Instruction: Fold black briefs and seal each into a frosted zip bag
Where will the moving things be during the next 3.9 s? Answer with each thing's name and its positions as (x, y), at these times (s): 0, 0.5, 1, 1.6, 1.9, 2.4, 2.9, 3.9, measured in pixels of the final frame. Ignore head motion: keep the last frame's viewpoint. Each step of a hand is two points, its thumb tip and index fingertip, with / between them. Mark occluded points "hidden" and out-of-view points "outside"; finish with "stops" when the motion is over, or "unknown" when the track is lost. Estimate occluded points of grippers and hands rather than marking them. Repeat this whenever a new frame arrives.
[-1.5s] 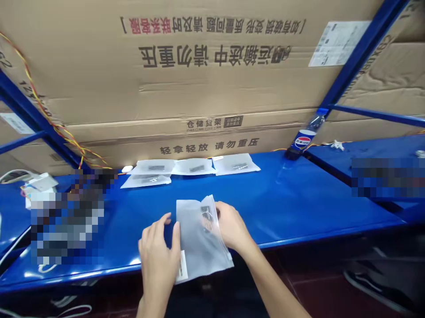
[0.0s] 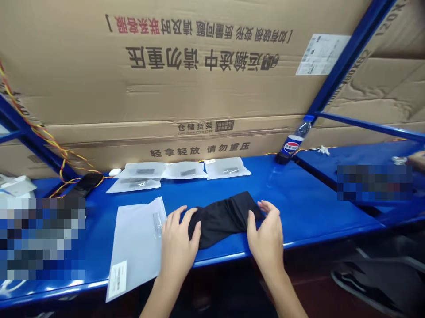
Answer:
black briefs: (224, 219) (211, 213) (210, 210) (216, 232) (209, 221) (208, 226) (210, 234) (228, 213)
left hand: (194, 221)/(196, 209) (165, 216)/(166, 217) (162, 213)/(163, 215) (195, 213)/(194, 215) (192, 183)/(187, 190) (191, 197)/(190, 196) (174, 278)/(180, 253) (193, 236)/(202, 230)
right hand: (251, 208)/(258, 201) (255, 203)/(258, 197) (259, 197)/(261, 191) (246, 205)/(244, 208) (232, 173)/(235, 179) (242, 185)/(241, 186) (275, 249)/(260, 243) (265, 188)/(272, 182)

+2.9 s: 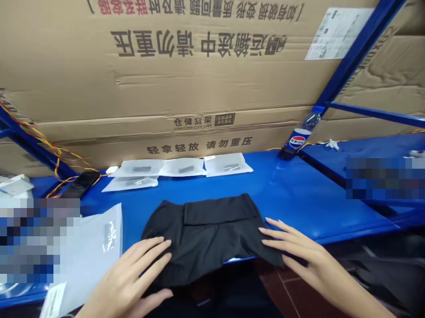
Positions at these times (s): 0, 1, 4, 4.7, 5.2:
frosted zip bag: (88, 254) (88, 254) (169, 229) (173, 240) (175, 238)
black briefs: (207, 237) (227, 214) hidden hidden hidden
left hand: (168, 284)/(175, 257) (189, 239)/(199, 233) (158, 259)/(194, 227) (143, 284)/(161, 267) unknown
right hand: (277, 253)/(261, 246) (267, 187)/(276, 181) unknown

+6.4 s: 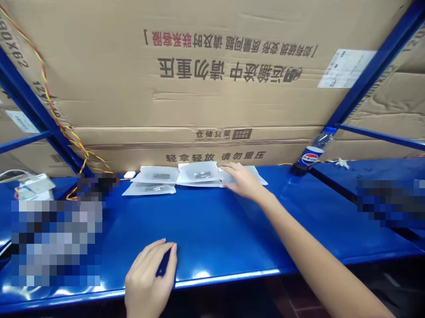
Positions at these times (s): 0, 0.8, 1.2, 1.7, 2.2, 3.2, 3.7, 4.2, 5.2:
frosted zip bag: (243, 177) (223, 238) (196, 239) (207, 241) (209, 242) (214, 256) (193, 252) (139, 229) (139, 229)
black briefs: hidden hidden hidden hidden hidden hidden (225, 233) (222, 229) (226, 224)
left hand: (172, 250)/(174, 249) (197, 264)/(208, 259) (207, 280)/(218, 268) (199, 266)/(209, 263) (198, 272)/(202, 271) (196, 244)/(199, 245) (170, 223)/(164, 211) (187, 230)/(187, 222) (185, 223)/(189, 210)
right hand: (227, 186)/(220, 173) (258, 254)/(243, 248) (238, 266)/(228, 253) (249, 256)/(239, 254) (262, 233)/(256, 238) (213, 237)/(216, 236) (223, 226)/(229, 216) (215, 232)/(213, 231) (269, 207)/(270, 204)

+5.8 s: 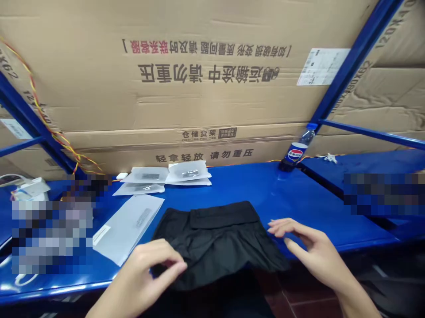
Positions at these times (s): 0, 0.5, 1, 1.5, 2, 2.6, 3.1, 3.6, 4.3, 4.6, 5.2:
frosted zip bag: (129, 228) (129, 228) (129, 228) (129, 228) (129, 228) (129, 228) (129, 228) (129, 228) (117, 226) (137, 232) (181, 222)
black briefs: (216, 243) (214, 241) (216, 242) (213, 239) (209, 245) (215, 226) (213, 224) (213, 221) (191, 233) (208, 267) (198, 260)
left hand: (182, 261)/(183, 267) (203, 215)/(200, 206) (205, 211)/(205, 202) (193, 204)/(195, 206) (155, 292)/(175, 276) (175, 226)/(184, 220) (190, 244)/(198, 243) (191, 250)/(199, 245) (141, 228)/(144, 222) (138, 244)/(165, 229) (178, 244)/(200, 221)
right hand: (274, 238)/(272, 238) (237, 189)/(237, 190) (231, 187)/(233, 188) (243, 195)/(241, 193) (279, 264)/(263, 257) (249, 212)/(252, 214) (243, 212)/(238, 210) (238, 211)/(244, 216) (177, 271)/(185, 220) (222, 258)/(200, 244) (205, 264)/(187, 254)

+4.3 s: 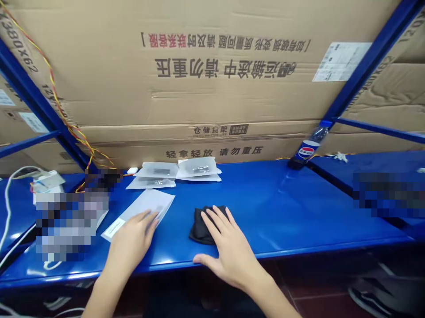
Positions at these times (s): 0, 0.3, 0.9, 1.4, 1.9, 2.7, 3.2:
frosted zip bag: (141, 215) (165, 218) (209, 206) (201, 210) (204, 218) (196, 225) (236, 170)
black briefs: (207, 224) (227, 255) (218, 248) hidden hidden hidden hidden
left hand: (157, 219)/(158, 214) (156, 233)/(180, 220) (195, 234)/(218, 213) (193, 229)/(219, 212) (177, 260)/(196, 249) (159, 247)/(162, 226) (194, 232)/(194, 214)
right hand: (194, 259)/(200, 212) (239, 248)/(218, 235) (224, 253)/(208, 243) (208, 223)/(198, 215) (204, 245)/(197, 238) (240, 228)/(233, 228) (244, 174)/(226, 163)

